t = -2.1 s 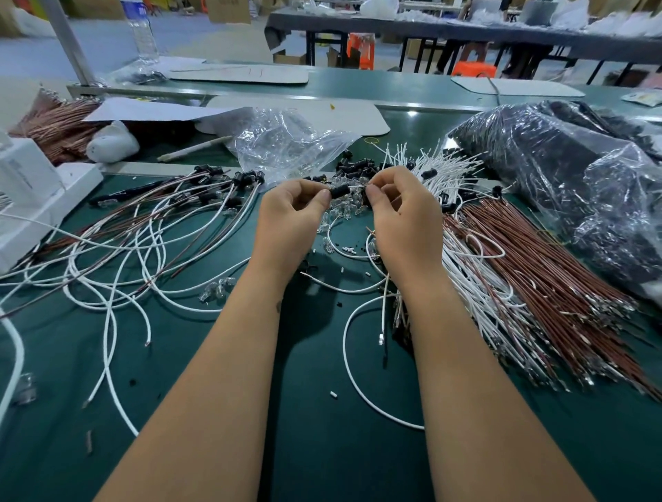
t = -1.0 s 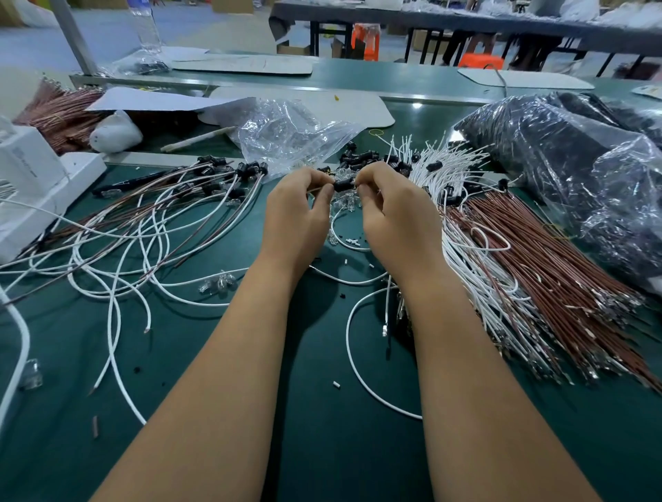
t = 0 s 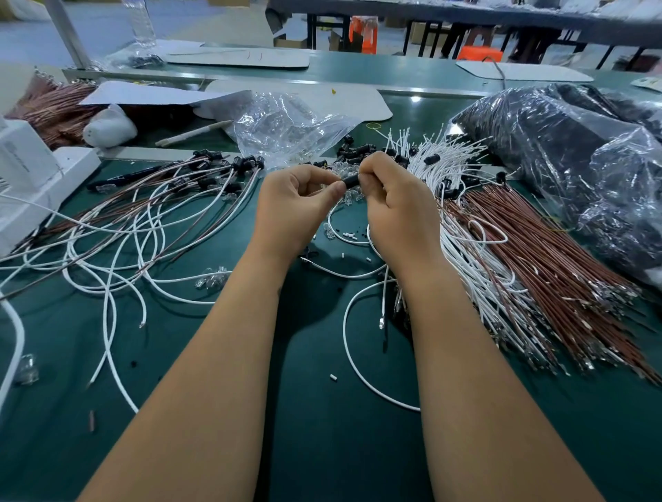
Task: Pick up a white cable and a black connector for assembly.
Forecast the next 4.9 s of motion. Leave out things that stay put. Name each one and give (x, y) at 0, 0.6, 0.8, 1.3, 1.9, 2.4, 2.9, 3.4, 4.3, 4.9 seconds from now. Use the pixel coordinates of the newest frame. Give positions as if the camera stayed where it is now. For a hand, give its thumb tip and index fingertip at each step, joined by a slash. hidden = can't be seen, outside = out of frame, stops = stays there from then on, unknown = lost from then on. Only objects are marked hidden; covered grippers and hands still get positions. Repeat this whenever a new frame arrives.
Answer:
black cylindrical connector: (351, 181) (350, 179) (351, 180) hidden hidden hidden hidden hidden hidden (366, 215)
white cable: (319, 189) (197, 276) (196, 275) (197, 276) (207, 273) (213, 271) (212, 271) (214, 270) (225, 266) (230, 276)
left hand: (345, 186)/(343, 184) (345, 181)/(344, 179) (341, 182)/(344, 183) (342, 184)/(347, 184) (344, 188)/(347, 192) (345, 189)/(349, 191) (342, 188)/(346, 199) (342, 183)/(345, 193) (329, 177)/(333, 177) (349, 201)/(352, 207)
right hand: (367, 174)/(363, 186) (355, 179)/(350, 167) (360, 177)/(356, 174) (350, 182)/(347, 177) (347, 185)/(347, 184) (347, 183)/(348, 186) (346, 185)/(348, 189) (352, 172)/(355, 188) (348, 184)/(353, 185) (516, 203)/(502, 179)

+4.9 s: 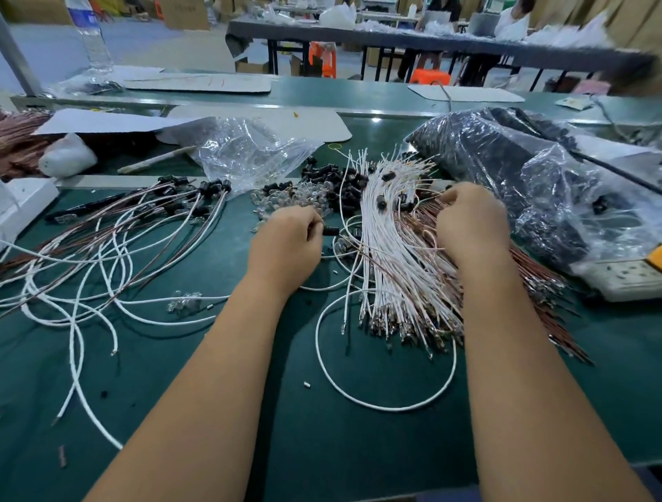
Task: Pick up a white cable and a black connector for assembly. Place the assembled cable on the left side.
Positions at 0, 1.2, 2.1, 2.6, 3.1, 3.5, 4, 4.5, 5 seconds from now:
black cylindrical connector: (330, 231) (330, 227) (299, 197) (300, 204) (303, 217) (310, 216) stops
white cable: (202, 298) (203, 298) (174, 301) (169, 304) (166, 306) (171, 305) (175, 303) (179, 305) (174, 310)
brown cable: hidden hidden (332, 197) (329, 200) (324, 212) (308, 214) (288, 217) stops
left hand: (313, 219)/(317, 224) (314, 217)/(315, 225) (288, 203)/(293, 201) (290, 208)/(292, 204) (293, 214)/(295, 218) (299, 210)/(300, 222) (303, 218)/(307, 212) (286, 213)/(295, 209) (295, 210)/(293, 209)
right hand: (459, 213)/(447, 193) (488, 197)/(482, 194) (333, 197)/(322, 194) (337, 204)/(326, 198) (335, 211)/(329, 209) (329, 216)/(321, 214) (342, 208)/(322, 202) (315, 214)/(305, 202) (319, 213)/(309, 204)

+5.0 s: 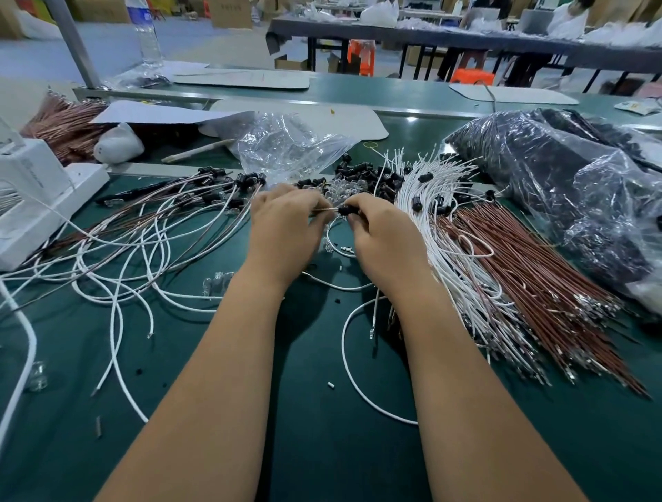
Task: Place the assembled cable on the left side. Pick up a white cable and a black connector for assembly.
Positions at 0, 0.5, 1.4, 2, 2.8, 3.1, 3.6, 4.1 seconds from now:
white cable: (207, 297) (215, 283) (210, 293) (209, 298) stops
brown cable: (323, 210) (252, 224) (240, 236) (238, 244) (245, 255) (245, 254) (243, 256) (241, 258)
left hand: (330, 207)/(328, 206) (335, 214)/(341, 202) (333, 208)/(336, 204) (333, 210)/(338, 211) (342, 216)/(345, 221) (339, 214)/(342, 221) (339, 207)/(339, 209) (349, 218)/(341, 220)
right hand: (354, 211)/(345, 201) (352, 212)/(343, 205) (363, 199)/(358, 194) (364, 199)/(361, 197) (368, 201)/(362, 195) (366, 200)/(363, 197) (348, 203)/(357, 214) (352, 205)/(356, 205)

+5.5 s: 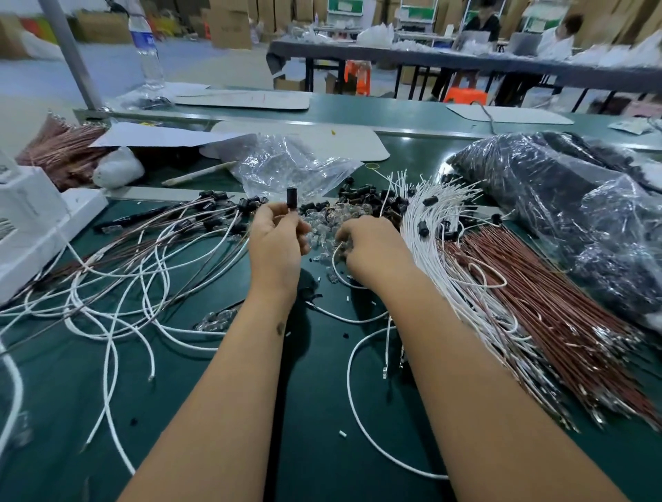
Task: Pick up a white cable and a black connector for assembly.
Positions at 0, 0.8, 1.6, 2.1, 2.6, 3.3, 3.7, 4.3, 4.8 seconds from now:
black cylindrical connector: (292, 199) (346, 226) (358, 237) (363, 238) (344, 225) (340, 223) (346, 228) (356, 236) (360, 241)
brown cable: (231, 306) (227, 308) (232, 312) (227, 316) (212, 317) (214, 319) (216, 315) (219, 298) (225, 301)
left hand: (291, 216)/(297, 211) (339, 234)/(349, 237) (352, 241)/(354, 234) (356, 242)/(361, 231) (334, 236)/(345, 234) (328, 229)/(339, 225) (335, 232)/(343, 233) (344, 238)/(347, 245) (350, 244)/(349, 245)
right hand: (357, 249)/(338, 240) (371, 226)/(376, 217) (366, 233)/(369, 231) (371, 221)/(370, 228) (375, 212)/(374, 218) (367, 220)/(361, 217) (373, 217)/(369, 225) (376, 226)/(376, 231) (370, 231)/(370, 238)

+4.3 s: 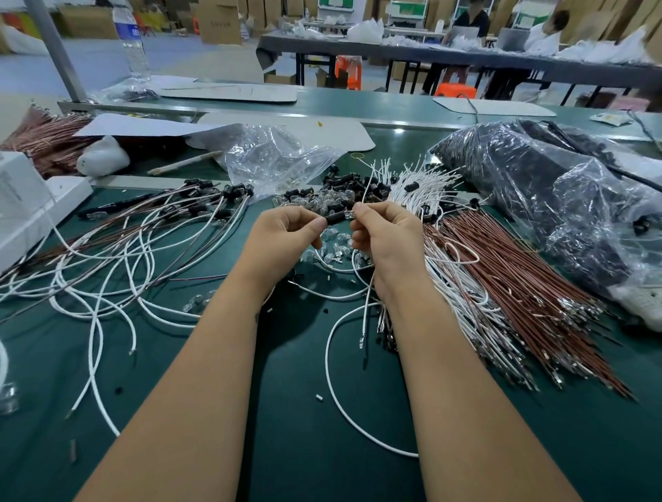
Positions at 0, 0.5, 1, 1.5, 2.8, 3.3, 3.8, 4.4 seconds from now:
black cylindrical connector: (335, 217) (339, 222) (336, 221) (334, 220) (420, 189) (196, 168) hidden hidden
white cable: (269, 295) hidden hidden hidden (370, 206) (113, 111) (192, 306) (177, 296)
brown cable: (202, 277) (208, 280) (203, 278) (206, 279) (370, 208) (123, 113) hidden hidden
left hand: (324, 219)/(327, 226) (329, 225)/(329, 227) (327, 218)/(325, 226) (328, 218)/(329, 225) (338, 229)/(346, 247) (67, 112)/(78, 144) (164, 224)/(170, 236) (177, 218)/(200, 209)
right hand: (354, 207)/(354, 212) (349, 212)/(349, 218) (346, 210)/(344, 218) (342, 208)/(341, 221) (431, 190)/(438, 182) (294, 228)/(294, 211) (319, 227)/(316, 227) (322, 226)/(317, 231)

